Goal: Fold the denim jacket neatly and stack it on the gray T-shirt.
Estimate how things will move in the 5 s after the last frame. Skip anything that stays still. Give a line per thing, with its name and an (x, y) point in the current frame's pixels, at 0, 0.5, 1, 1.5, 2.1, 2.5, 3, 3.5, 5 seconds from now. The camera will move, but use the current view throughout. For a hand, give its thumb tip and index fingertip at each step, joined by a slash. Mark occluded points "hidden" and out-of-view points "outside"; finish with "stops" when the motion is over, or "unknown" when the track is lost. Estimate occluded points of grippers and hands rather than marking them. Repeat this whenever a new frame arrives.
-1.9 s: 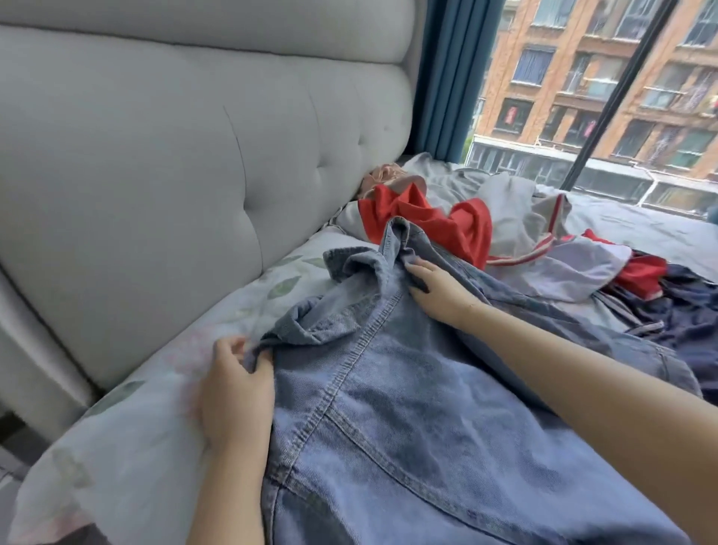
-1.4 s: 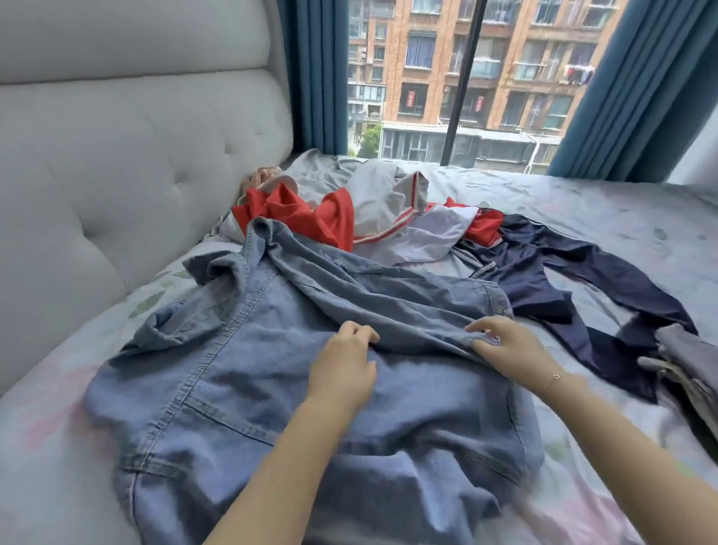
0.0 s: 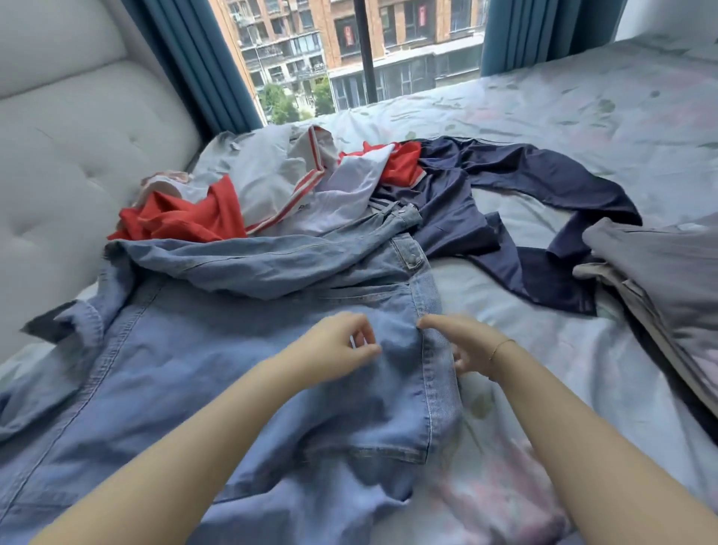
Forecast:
blue denim jacket: (241, 365) (204, 413) (217, 423) (227, 436) (230, 461) (242, 438) (224, 394) (246, 375) (196, 398)
left hand: (378, 345)/(371, 342) (326, 440)/(338, 434) (367, 446)/(369, 441) outside/(405, 474) outside/(356, 521) outside/(336, 531) (293, 414)/(262, 430) (313, 386)/(318, 364) outside/(10, 421)
right hand: (416, 326)/(418, 328) (418, 382)/(428, 381) (448, 364)/(449, 375) (450, 356)/(454, 361) outside/(425, 501) outside/(530, 533) (475, 418)/(478, 403) (435, 353)/(455, 310) (171, 505)/(202, 534)

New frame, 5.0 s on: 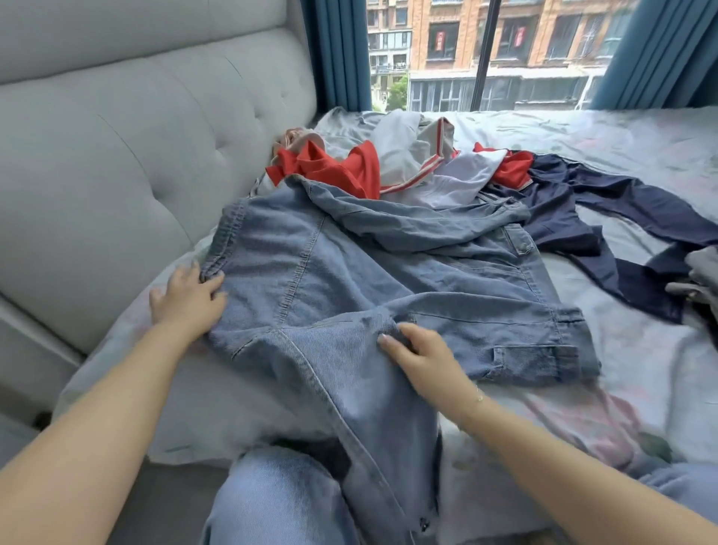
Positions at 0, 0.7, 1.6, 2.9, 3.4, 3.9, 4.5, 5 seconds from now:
blue denim jacket: (376, 287) (373, 266) (387, 276) (386, 277) (373, 282) (376, 280) (415, 322) (418, 330)
left hand: (224, 292)/(224, 273) (234, 286)/(241, 287) (333, 273)/(351, 284) (366, 306)/(357, 259) (401, 379)/(420, 327) (356, 360)/(395, 322) (389, 404)/(437, 356) (243, 349)/(213, 327)
right hand: (377, 338)/(400, 359) (365, 255)/(369, 257) (409, 378)/(425, 391) (518, 343)/(484, 322) (518, 372)/(503, 331) (542, 323)/(550, 337) (602, 397)/(615, 393) (444, 405)/(429, 349)

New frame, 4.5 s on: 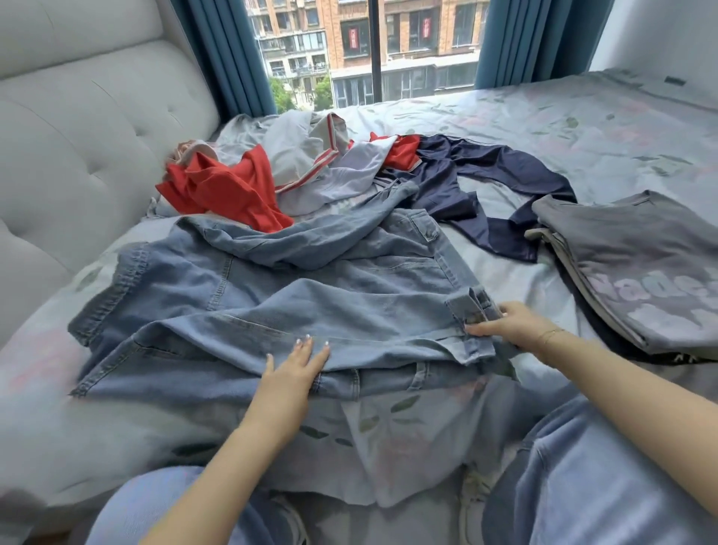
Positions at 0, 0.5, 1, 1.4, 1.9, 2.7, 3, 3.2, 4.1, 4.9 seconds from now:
left hand: (283, 386)/(323, 332) (120, 367)/(82, 351) (88, 390)/(76, 402) (93, 387)/(73, 386) (83, 384)/(85, 358) (216, 333)/(209, 349) (189, 336)/(200, 338) (191, 374)/(198, 376) (284, 350)/(256, 323) (258, 185)/(260, 185)
right hand: (465, 336)/(477, 331) (327, 374)/(310, 327) (284, 397)/(249, 374) (253, 324)/(242, 307) (216, 304)/(223, 306) (354, 375)/(316, 343) (384, 363)/(337, 344) (380, 366)/(334, 354) (412, 348)/(404, 314) (406, 257)/(414, 241)

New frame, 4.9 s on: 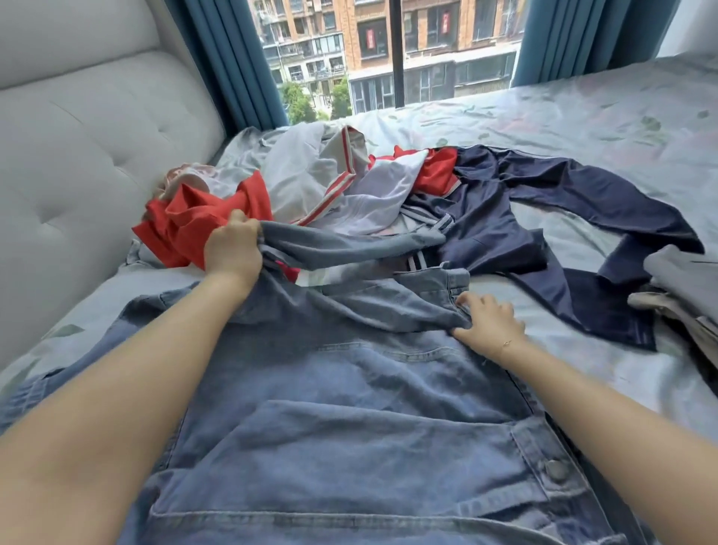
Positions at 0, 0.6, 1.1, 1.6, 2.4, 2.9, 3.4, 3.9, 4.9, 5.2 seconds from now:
blue denim jacket: (309, 388) (336, 384) (338, 369) (338, 372) (332, 382) (303, 452) (292, 448) (270, 468) (257, 488) (269, 472)
left hand: (246, 238)/(251, 236) (340, 309)/(313, 304) (308, 233)/(296, 264) (310, 321)/(300, 303) (324, 320)/(310, 313) (377, 404)/(377, 406) (425, 430)/(408, 371) (249, 405)/(266, 398) (104, 369)/(145, 357) (222, 539)/(233, 429)
right hand: (452, 329)/(461, 304) (451, 261)/(450, 261) (470, 240)/(474, 243) (470, 235)/(470, 237) (541, 291)/(543, 299) (539, 389)/(599, 414) (421, 406)/(431, 353) (366, 370)/(365, 372) (352, 364)/(349, 364) (344, 327)/(360, 336)

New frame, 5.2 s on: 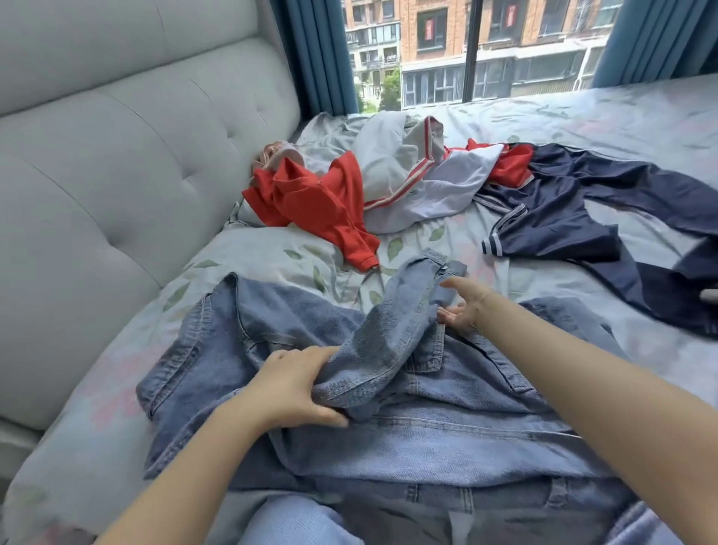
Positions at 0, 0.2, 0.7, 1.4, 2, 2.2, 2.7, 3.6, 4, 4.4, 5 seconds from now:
blue denim jacket: (370, 388) (366, 389) (368, 388) (389, 411) (391, 435) (394, 434) (391, 397) (385, 399) (380, 402) (362, 399) (358, 410)
left hand: (348, 419)/(346, 350) (340, 408)/(316, 375) (320, 384)/(298, 384) (361, 387)/(345, 350) (296, 356)/(306, 365) (266, 323)/(280, 345) (340, 338)/(348, 320) (322, 373)/(307, 337) (198, 401)/(184, 366) (203, 430)/(176, 412) (199, 420)/(191, 417)
right hand: (434, 286)/(441, 297) (438, 268)/(455, 268) (445, 286)/(440, 294) (484, 81)/(455, 100) (562, 23)/(528, 29) (619, 123)/(609, 116) (596, 339)/(603, 333) (496, 363)/(503, 328) (358, 381)/(346, 361) (270, 293)/(257, 263) (193, 288)/(241, 311)

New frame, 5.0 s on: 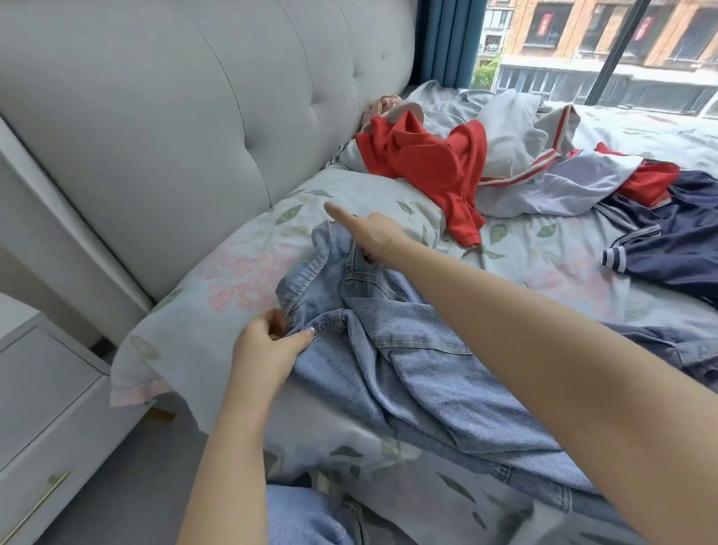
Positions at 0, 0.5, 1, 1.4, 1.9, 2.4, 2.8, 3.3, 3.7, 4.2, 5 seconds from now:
blue denim jacket: (449, 376) (511, 382) (614, 385) (583, 396) (607, 410) (636, 415) (654, 454) (667, 428) (599, 326) (570, 361) (546, 372)
left hand: (315, 332)/(299, 328) (413, 327)/(400, 320) outside outside (684, 418)/(659, 366) (604, 432)/(538, 411) outside/(612, 512) (623, 368)/(576, 354) (621, 403)/(537, 382) (553, 375)/(538, 377) (597, 347)/(593, 313)
right hand: (324, 208)/(356, 245) (425, 211)/(433, 214) outside outside (692, 397)/(685, 356) outside outside/(671, 543) outside outside/(709, 378) outside (637, 358)/(632, 320)

